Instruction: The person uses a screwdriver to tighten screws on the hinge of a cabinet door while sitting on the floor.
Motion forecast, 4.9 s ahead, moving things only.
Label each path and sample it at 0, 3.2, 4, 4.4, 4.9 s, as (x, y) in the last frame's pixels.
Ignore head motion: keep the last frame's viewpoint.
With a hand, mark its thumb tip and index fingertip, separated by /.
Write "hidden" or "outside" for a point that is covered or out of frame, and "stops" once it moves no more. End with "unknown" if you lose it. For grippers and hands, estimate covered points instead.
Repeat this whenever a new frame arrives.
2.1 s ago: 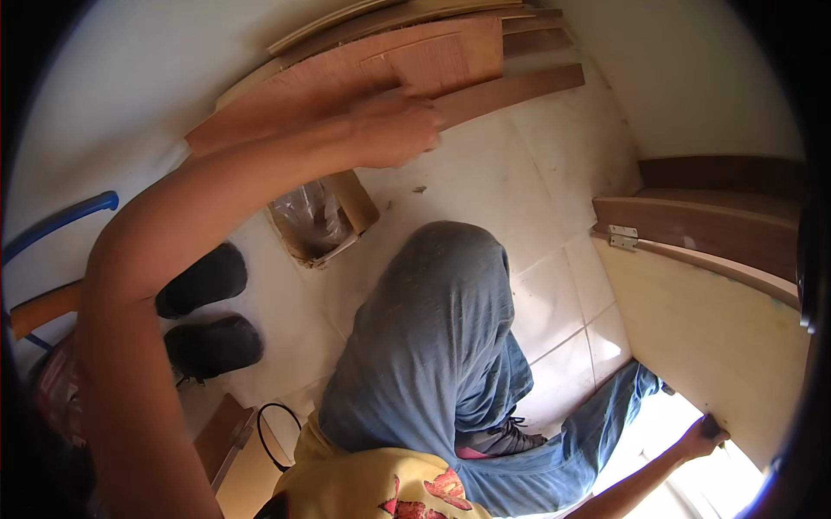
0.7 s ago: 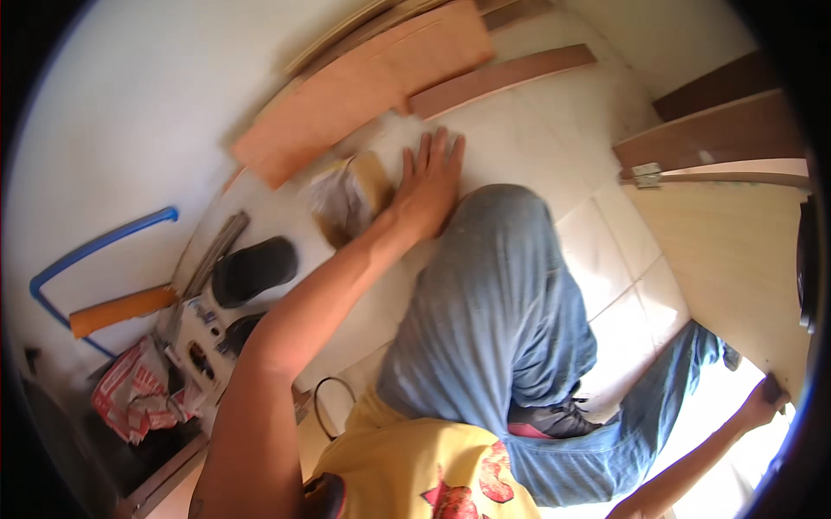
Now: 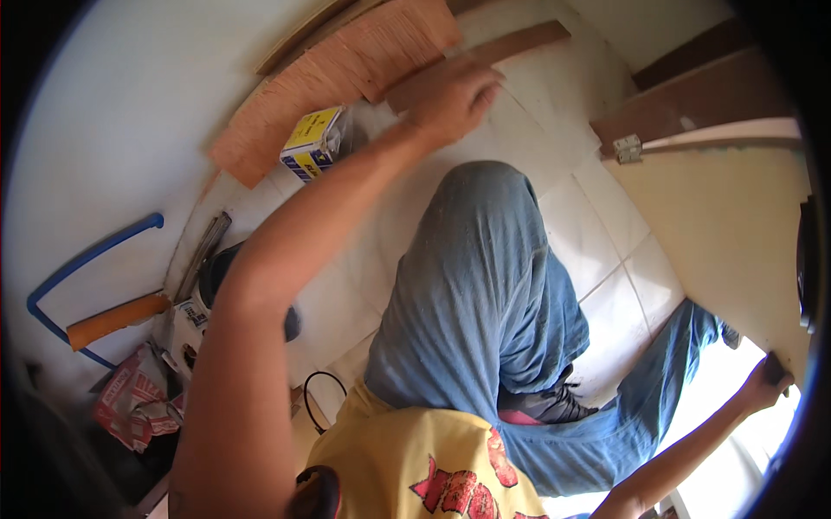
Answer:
light wooden cabinet door: (721, 234) (745, 251) (749, 257) (765, 270) (787, 315)
black and orange screwdriver: (774, 370) (774, 371) (775, 394) (767, 393) (767, 399)
small metal screw: hidden (444, 125) hidden hidden (637, 170)
left hand: (481, 97)/(483, 83) (442, 132)/(439, 130) (557, 66)/(547, 59) (664, 94)/(659, 115) (632, 180)/(631, 173)

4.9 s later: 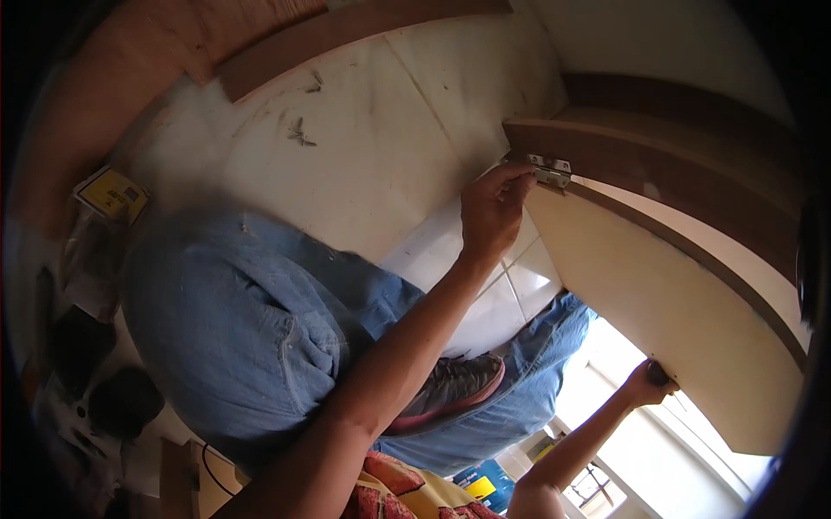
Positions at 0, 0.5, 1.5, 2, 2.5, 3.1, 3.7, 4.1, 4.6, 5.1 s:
light wooden cabinet door: (675, 305) (682, 294) (695, 285) (693, 309) (678, 271) (684, 275) (690, 272) (687, 266) (694, 267) (691, 275)
black and orange screwdriver: (658, 374) (670, 384) (683, 366) (692, 390) (698, 367) (699, 368) (710, 366) stops
small metal screw: (535, 169) (520, 171) (531, 178) hidden hidden hidden (553, 189) (550, 192) (554, 196) (558, 200)
left hand: (528, 178)/(526, 170) (517, 185)/(515, 177) (532, 180)/(528, 174) (501, 187)/(494, 179) (514, 187)/(515, 181) (545, 203)/(544, 189) (554, 202)/(552, 187) (546, 198)/(547, 190) (541, 195)/(547, 192) (552, 204)/(549, 198)
right hand: (680, 381)/(682, 369) (690, 389)/(690, 376) (704, 371)/(705, 357) (708, 383)/(709, 380) (716, 369)/(715, 358) (717, 371)/(717, 362) (717, 355)/(722, 356) (703, 337)/(717, 352) stops

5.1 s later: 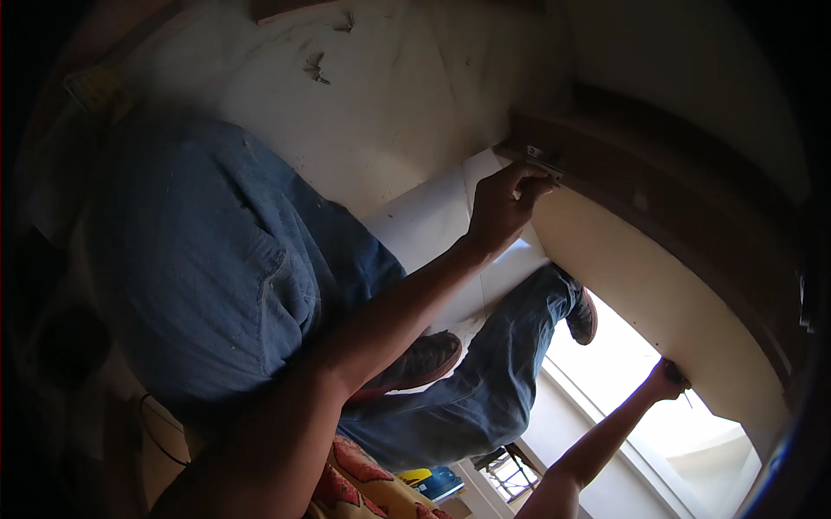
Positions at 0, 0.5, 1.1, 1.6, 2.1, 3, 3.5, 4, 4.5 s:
light wooden cabinet door: (660, 288) (655, 321) (665, 332) (664, 330) (669, 333) (664, 335) (655, 341) (657, 338) (658, 334)
black and orange screwdriver: (675, 374) (674, 382) (676, 385) (676, 384) (681, 390) (675, 387) stops
small metal screw: (554, 180) (531, 175) hidden hidden (531, 165) hidden hidden hidden (545, 169)
left hand: (548, 184)/(546, 178) (522, 180)/(525, 173) (546, 181)/(545, 167) (531, 174)/(527, 171) (525, 172)/(526, 155) (526, 176)/(530, 161) (538, 169)/(541, 152) (538, 168)/(541, 157) (534, 177)/(537, 166)
right hand: (672, 348)/(688, 363) (692, 376)/(695, 367) (692, 385)/(695, 369) (692, 382)/(695, 369) (695, 387)/(697, 376) (691, 382)/(696, 372) stops

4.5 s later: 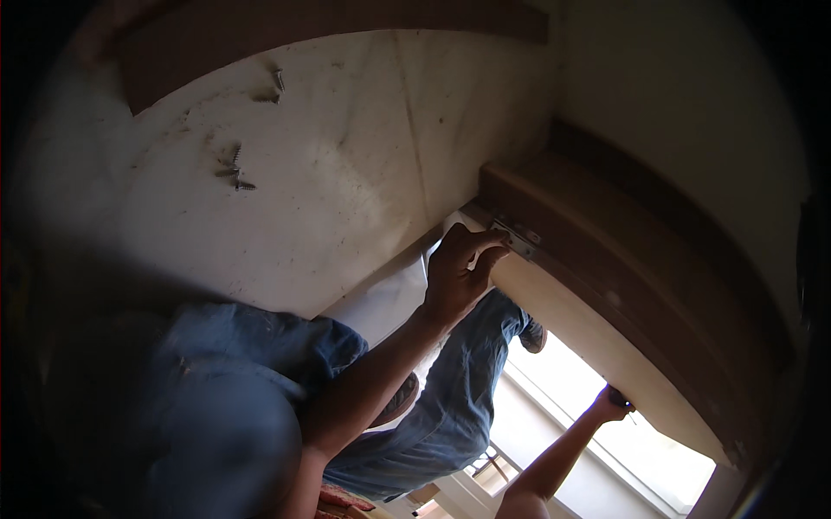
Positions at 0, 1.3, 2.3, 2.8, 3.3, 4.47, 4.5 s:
small metal screw: (510, 243) hidden (530, 247) hidden hidden hidden hidden
left hand: (497, 250)/(502, 240) (501, 236)/(512, 220) (523, 249)/(530, 237) (526, 248)/(532, 241) (529, 250)/(533, 236) (517, 242)/(520, 236) (517, 242)/(521, 236)

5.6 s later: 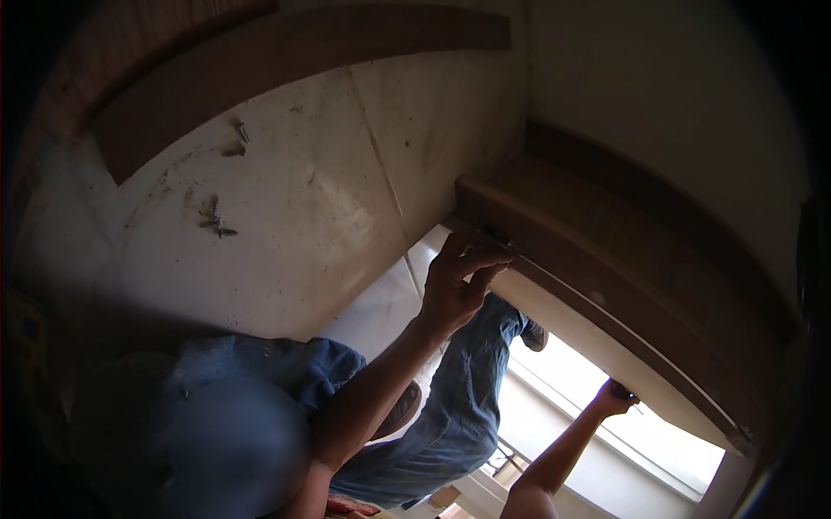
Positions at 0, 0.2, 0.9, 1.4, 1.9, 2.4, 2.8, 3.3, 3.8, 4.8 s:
light wooden cabinet door: (613, 353) (609, 348) (614, 350) (612, 352) (610, 348) (608, 316) (601, 296) (564, 266) (576, 271) (600, 292)
black and orange screwdriver: (623, 393) (622, 388) (624, 392) (623, 392) (623, 391) (628, 391) (625, 378) (610, 375) (494, 333) (449, 271)
left hand: (507, 264)/(511, 251) (504, 264)/(510, 249) (504, 263)/(508, 256) (505, 257)/(505, 252) (499, 258)/(506, 249) (460, 244)/(459, 226) (611, 390)/(613, 377) (600, 367)/(590, 361) (582, 335)/(559, 257) (417, 277)/(356, 180)
right hand: (633, 377)/(638, 378) (638, 384)/(640, 381) (642, 390)/(644, 382) (640, 388)/(643, 382) (643, 390)/(644, 382) (626, 372)/(645, 384) (643, 392)/(643, 378) (641, 366)/(642, 357) (648, 365)/(646, 350) (650, 380)/(647, 363)

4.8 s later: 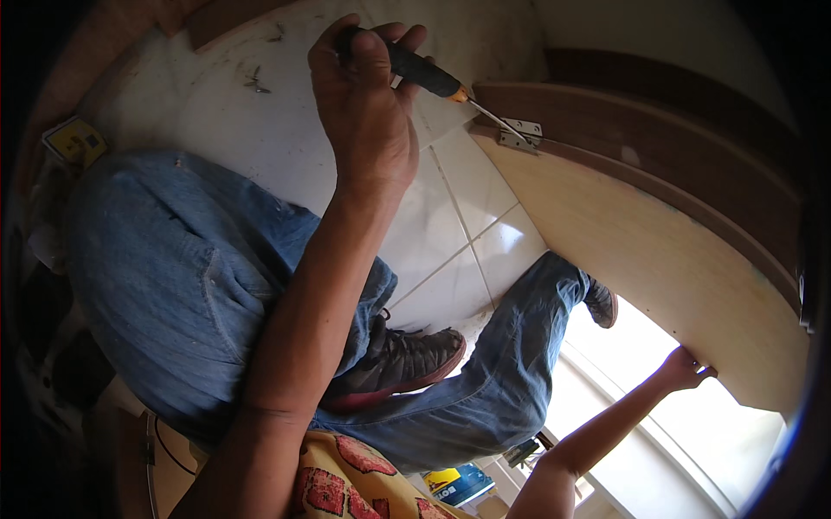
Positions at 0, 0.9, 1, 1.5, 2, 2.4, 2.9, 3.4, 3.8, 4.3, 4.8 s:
black and orange screwdriver: (432, 78) (425, 67) (425, 66) (427, 69) (437, 65) (436, 63) (441, 56) (437, 54) (429, 52) (440, 57) (425, 59)
left hand: (375, 30)/(358, 22) (407, 38)/(360, 10) (396, 39)/(354, 11) (384, 27)/(376, 13) (391, 27)/(382, 10) (400, 25)/(386, 6) (413, 21)/outside (400, 16)/outside (387, 14)/outside (398, 18)/outside (383, 17)/(383, 1)

